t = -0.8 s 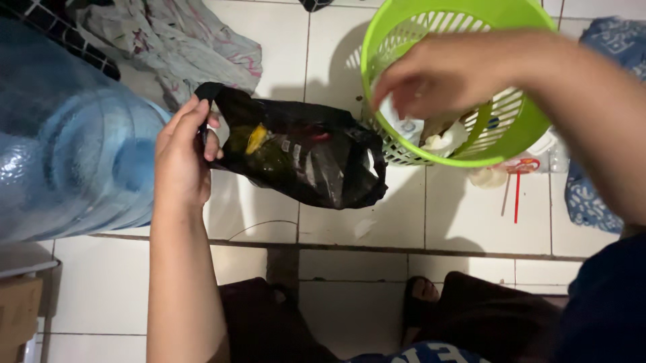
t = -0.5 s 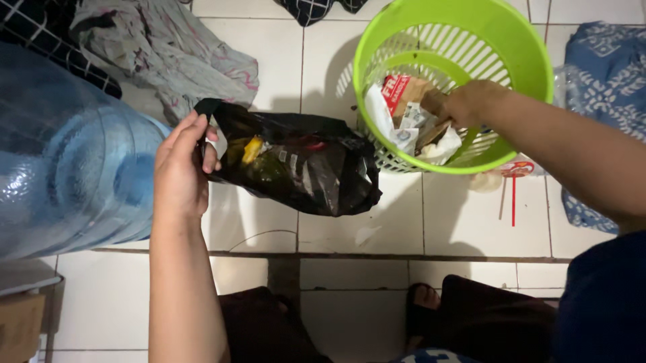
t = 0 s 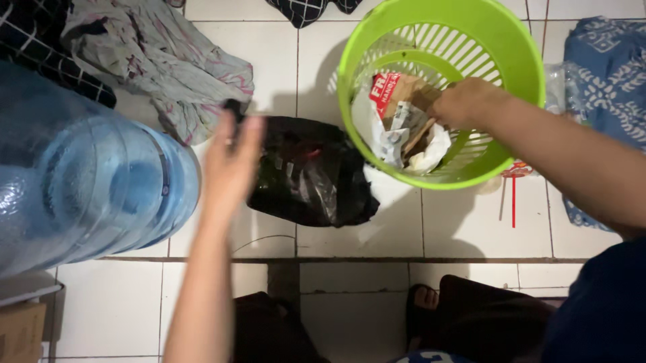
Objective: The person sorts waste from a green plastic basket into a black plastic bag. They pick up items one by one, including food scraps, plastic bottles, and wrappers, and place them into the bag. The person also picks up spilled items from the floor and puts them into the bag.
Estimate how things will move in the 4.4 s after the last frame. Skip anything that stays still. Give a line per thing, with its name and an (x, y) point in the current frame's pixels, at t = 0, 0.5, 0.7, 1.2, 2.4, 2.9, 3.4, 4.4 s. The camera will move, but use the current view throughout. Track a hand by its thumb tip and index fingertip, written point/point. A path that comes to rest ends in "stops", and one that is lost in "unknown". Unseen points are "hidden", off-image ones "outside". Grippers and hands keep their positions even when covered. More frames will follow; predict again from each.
black plastic bag: (306, 171) (308, 160) (308, 160) (308, 160) (308, 160) (315, 191) (290, 201) (295, 192)
green plastic basket: (442, 89) (426, 88) (425, 89) (424, 89) (409, 97) (428, 96) stops
brown cardboard with red fragile tape: (404, 103) (393, 104) (394, 104) (401, 105) (422, 87) (448, 56) (434, 52) (319, 137)
white paper sheet: (368, 123) (368, 123) (368, 123) (368, 123) (317, 41) (205, 87) (123, 120) (123, 120)
left hand: (257, 123)/(242, 119) (350, 133)/(329, 90) (350, 133)/(332, 96) (346, 123)/(331, 93) (321, 124)/(306, 95) (324, 96)/(311, 94) (161, 83)/(234, 81) (243, 152)/(243, 124)
right hand: (447, 122)/(445, 121) (413, 130)/(408, 125) (406, 122)/(400, 119) (453, 123)/(438, 114) (515, 38)/(499, 28) (538, 25)/(543, 31) (527, 20)/(528, 28) (288, 174)/(290, 167)

